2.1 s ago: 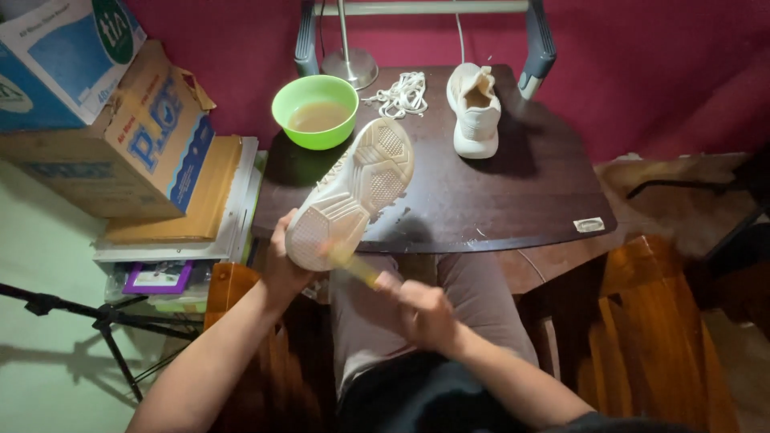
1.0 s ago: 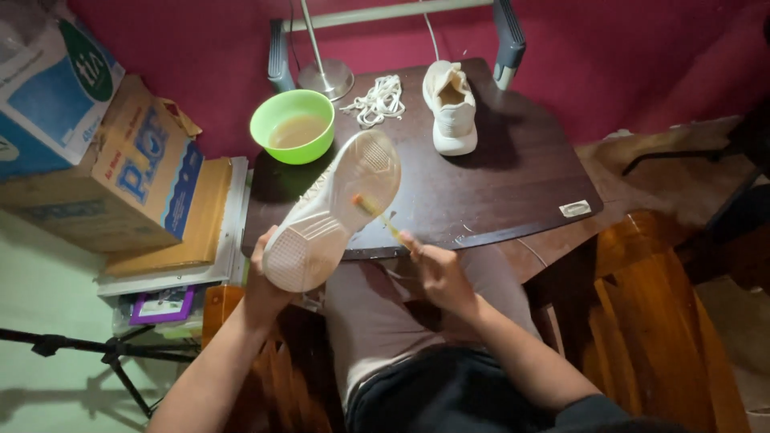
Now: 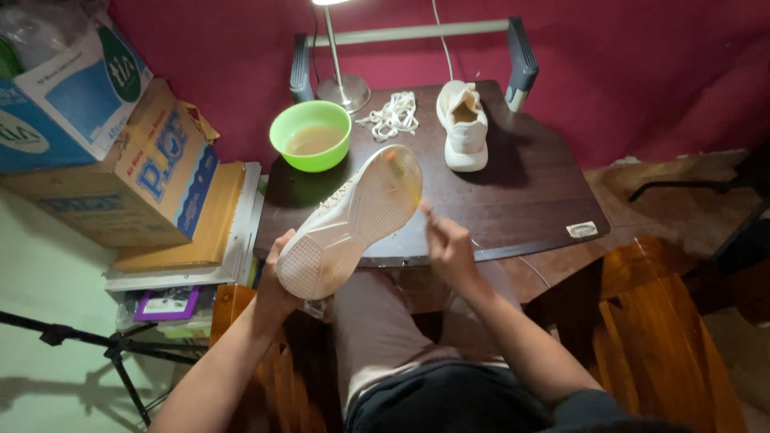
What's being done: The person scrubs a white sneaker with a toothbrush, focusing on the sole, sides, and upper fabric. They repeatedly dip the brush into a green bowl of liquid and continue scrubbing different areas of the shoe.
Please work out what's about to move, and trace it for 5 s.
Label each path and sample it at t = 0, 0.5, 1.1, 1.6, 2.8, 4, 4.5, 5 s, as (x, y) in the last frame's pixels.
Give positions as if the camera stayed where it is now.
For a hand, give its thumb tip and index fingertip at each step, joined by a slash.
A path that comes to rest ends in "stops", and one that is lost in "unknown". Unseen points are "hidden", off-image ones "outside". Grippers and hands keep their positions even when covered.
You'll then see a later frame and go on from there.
white knit sneaker: (350, 221) (350, 223) (348, 221) (342, 217) (344, 216) (347, 235) (347, 188) (351, 186)
yellow toothbrush: (420, 201) (423, 207) (380, 249) (389, 224) (386, 228) (450, 175) (415, 230) (407, 200)
left hand: (296, 223)/(310, 244) (289, 222)/(313, 244) (292, 220)/(313, 234) (284, 214)/(323, 234) (289, 217)/(315, 228) (320, 252)/(317, 241) (323, 226)/(323, 212) (349, 213)/(325, 210)
right hand: (430, 223)/(421, 216) (431, 230)/(427, 222) (412, 276)/(402, 264) (419, 245)/(409, 232) (415, 255)/(401, 235) (466, 208)/(462, 189) (448, 247)/(435, 231) (443, 219)/(423, 201)

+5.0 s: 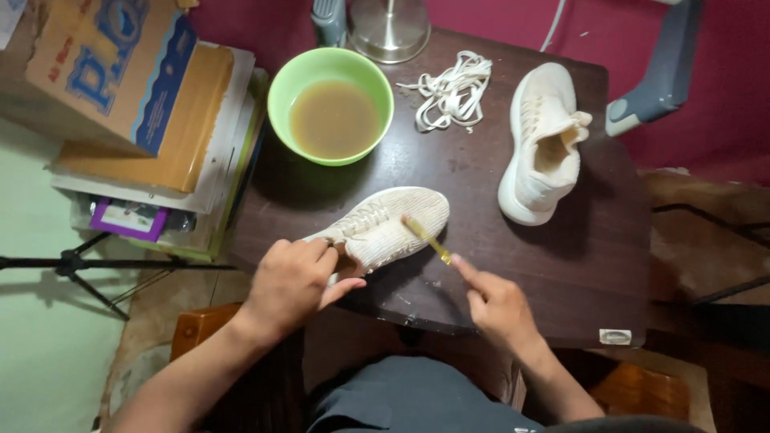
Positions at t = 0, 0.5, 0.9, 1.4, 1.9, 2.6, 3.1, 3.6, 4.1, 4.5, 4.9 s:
white knit sneaker: (371, 233) (374, 233) (369, 236) (374, 242) (374, 253) (375, 254) (377, 251) (373, 247) (367, 239) stops
yellow toothbrush: (436, 247) (447, 236) (418, 250) (429, 252) (444, 247) (433, 277) (440, 251) (468, 215) (448, 224) (412, 256) (412, 252)
left hand: (361, 280)/(329, 261) (353, 283)/(350, 246) (353, 286)/(350, 269) (363, 291)/(359, 298) (376, 302)/(362, 316) (370, 301)/(360, 309) (366, 293)/(356, 306) (364, 286)/(359, 300) (359, 279)/(351, 293) (356, 285)/(347, 296) (358, 276)/(350, 291)
right hand: (471, 288)/(455, 260) (476, 283)/(461, 250) (455, 306)/(438, 272) (463, 307)/(446, 271) (476, 298)/(464, 268) (465, 324)/(447, 298) (473, 301)/(461, 277) (486, 261)/(480, 232) (468, 269)/(462, 238) (454, 312)/(433, 276) (452, 297)/(434, 271)

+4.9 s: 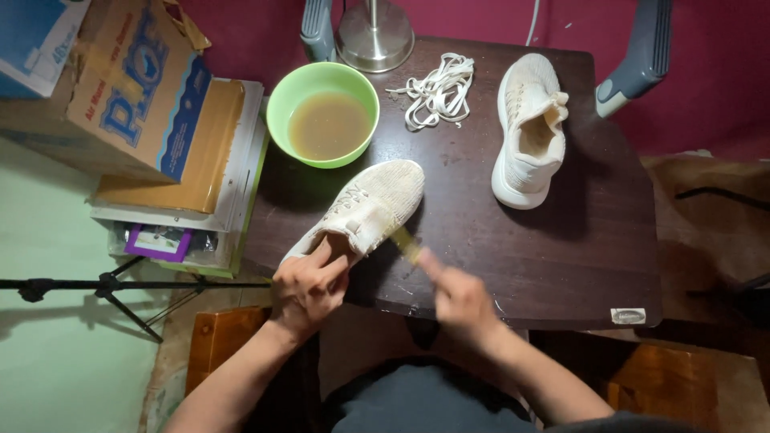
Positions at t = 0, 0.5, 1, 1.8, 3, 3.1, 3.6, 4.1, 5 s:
white knit sneaker: (356, 220) (361, 217) (361, 216) (355, 244) (356, 244) (353, 246) (360, 246) (363, 246) (356, 242)
yellow toothbrush: (403, 241) (394, 244) (419, 231) (384, 269) (379, 268) (374, 290) (406, 267) (438, 228) (455, 188)
left hand: (346, 259)/(340, 273) (349, 260)/(327, 266) (345, 255)/(329, 269) (306, 252)/(323, 245) (266, 237)/(341, 242) (266, 238)/(342, 243) (334, 267)/(330, 243) (340, 274)/(333, 248) (332, 254)/(321, 262)
right hand: (445, 283)/(424, 257) (437, 292)/(416, 262) (453, 277)/(436, 252) (429, 301)/(404, 281) (418, 307)/(388, 286) (418, 340)/(396, 292) (454, 295)/(425, 269) (472, 260)/(454, 238) (477, 228)/(469, 201)

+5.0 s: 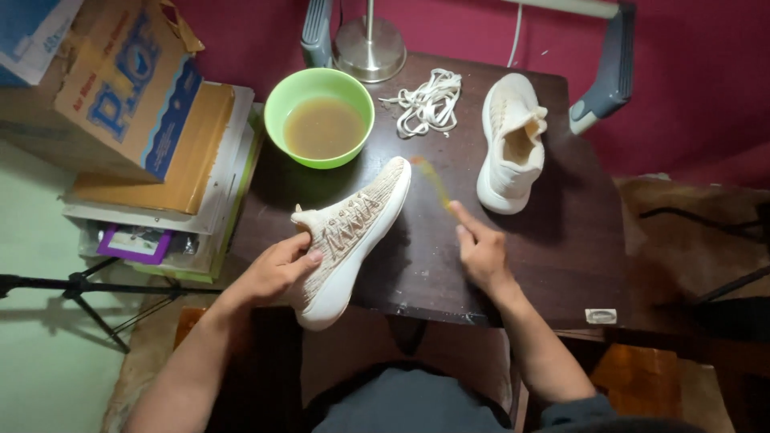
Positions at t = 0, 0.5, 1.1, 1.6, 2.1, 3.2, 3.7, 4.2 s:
white knit sneaker: (346, 241) (355, 250) (350, 240) (262, 202) (338, 238) (352, 271) (363, 289) (374, 296)
yellow toothbrush: (440, 191) (438, 212) (413, 221) (509, 215) (418, 218) (426, 226) (419, 255) (377, 290)
left hand: (323, 252)/(311, 260) (327, 244)/(340, 233) (325, 223)/(339, 223) (255, 224)/(274, 240) (295, 229)/(331, 243) (343, 330)/(338, 340) (364, 357)/(365, 368) (381, 365)/(382, 374)
right hand: (461, 229)/(454, 204) (460, 258)/(453, 230) (436, 263)/(426, 234) (515, 261)/(517, 233) (444, 263)/(435, 235) (463, 276)/(443, 239) (466, 301)/(438, 260) (432, 327)/(397, 295)

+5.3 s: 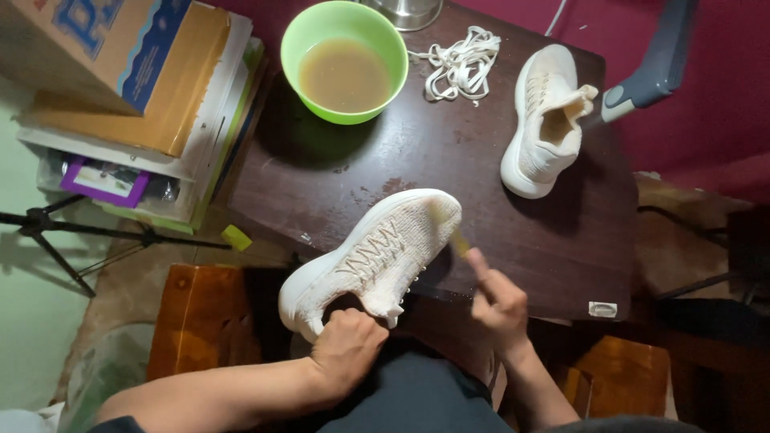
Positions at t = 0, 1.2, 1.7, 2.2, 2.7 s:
white knit sneaker: (371, 262) (368, 244) (368, 243) (372, 234) (393, 247)
yellow toothbrush: (454, 236) (490, 209) (422, 261) (432, 274) (488, 220)
left hand: (372, 336)/(369, 346) (354, 311)/(349, 325) (352, 306)/(346, 320) (342, 306)/(335, 305) (362, 291)/(357, 292)
right hand: (488, 289)/(475, 254) (503, 257)/(504, 229) (464, 305)/(448, 274) (473, 315)/(459, 286) (505, 269)/(501, 241)

